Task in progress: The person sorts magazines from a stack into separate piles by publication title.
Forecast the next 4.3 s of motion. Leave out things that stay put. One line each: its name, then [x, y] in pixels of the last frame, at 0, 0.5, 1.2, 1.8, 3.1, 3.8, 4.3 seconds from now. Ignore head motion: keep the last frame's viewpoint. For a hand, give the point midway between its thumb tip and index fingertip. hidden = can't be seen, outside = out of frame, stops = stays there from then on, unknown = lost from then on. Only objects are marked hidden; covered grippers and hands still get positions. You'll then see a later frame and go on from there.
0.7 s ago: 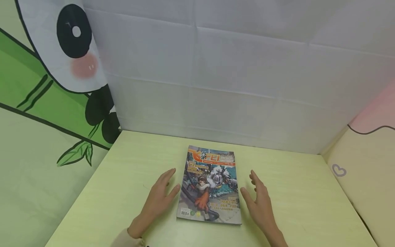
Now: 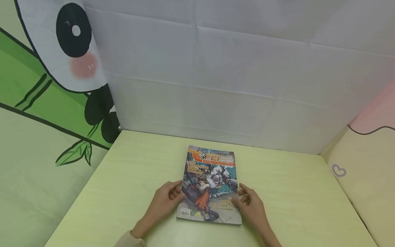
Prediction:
orange-titled FEI comic magazine: [210, 183] [210, 184] [212, 184] [211, 185] [247, 190] [258, 194] [257, 196]
left hand: [178, 188] [179, 188] [181, 188] [181, 188] [217, 194] [229, 201] [232, 208]
right hand: [231, 190] [229, 193] [230, 191] [231, 190] [268, 197] [277, 202] [278, 202]

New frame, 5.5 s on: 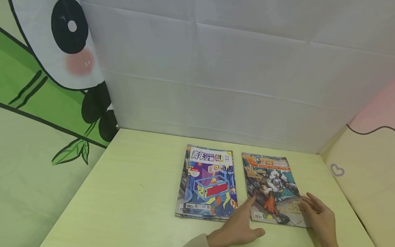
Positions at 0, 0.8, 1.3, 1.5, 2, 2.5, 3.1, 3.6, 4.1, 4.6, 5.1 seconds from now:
left hand: [254, 211] [236, 197] [213, 182] [206, 178] [187, 166] [181, 168] [184, 174] [186, 175] [188, 176] [188, 177] [189, 180]
right hand: [297, 195] [289, 189] [271, 185] [264, 184] [246, 178] [232, 177] [229, 183] [227, 188] [230, 188] [232, 185] [233, 185]

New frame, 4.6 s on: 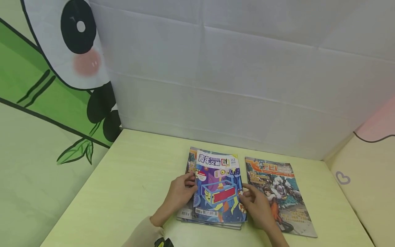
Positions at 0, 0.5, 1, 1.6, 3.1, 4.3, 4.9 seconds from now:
purple magazine with white masthead: [219, 187] [219, 187] [213, 182] [188, 172] [153, 173] [153, 177] [152, 177]
left hand: [190, 180] [191, 183] [186, 177] [160, 165] [128, 165] [127, 170] [128, 169]
right hand: [234, 189] [235, 189] [231, 186] [206, 176] [170, 175] [169, 180] [167, 179]

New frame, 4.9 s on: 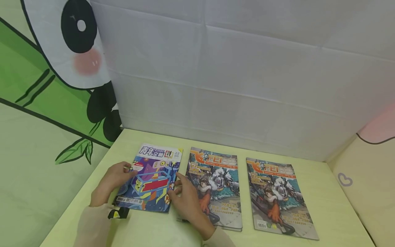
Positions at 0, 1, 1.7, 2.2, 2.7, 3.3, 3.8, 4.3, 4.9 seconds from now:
left hand: [128, 169] [141, 162] [156, 159] [164, 161] [168, 165] [178, 175] [181, 181] [181, 182] [184, 182]
right hand: [167, 180] [177, 174] [204, 178] [228, 178] [235, 176] [231, 185] [230, 188] stops

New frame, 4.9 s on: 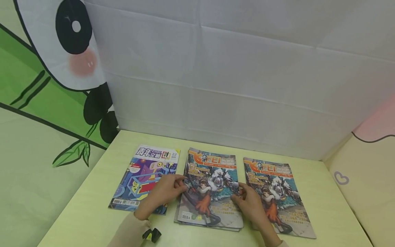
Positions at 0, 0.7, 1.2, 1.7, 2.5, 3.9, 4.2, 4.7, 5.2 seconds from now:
orange-titled FEI comic magazine: [211, 187] [212, 188] [216, 187] [226, 185] [250, 184] [281, 192] [282, 193] [281, 193] [280, 194]
left hand: [181, 183] [182, 183] [186, 183] [195, 181] [218, 181] [249, 186] [251, 188] stops
right hand: [229, 188] [232, 187] [235, 186] [244, 184] [269, 182] [298, 191] [297, 192] stops

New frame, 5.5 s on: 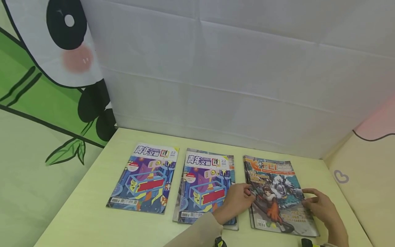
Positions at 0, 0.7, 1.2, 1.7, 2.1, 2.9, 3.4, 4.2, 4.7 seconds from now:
purple magazine with white masthead: [206, 188] [206, 188] [206, 188] [206, 188] [206, 188] [206, 188] [206, 188] [208, 188] [214, 190]
left hand: [247, 191] [248, 194] [242, 193] [226, 188] [215, 182] [187, 165] [179, 167] [181, 175] [188, 175]
right hand: [296, 195] [294, 192] [292, 186] [279, 180] [270, 182] [248, 181] [236, 183] [228, 191] [231, 194]

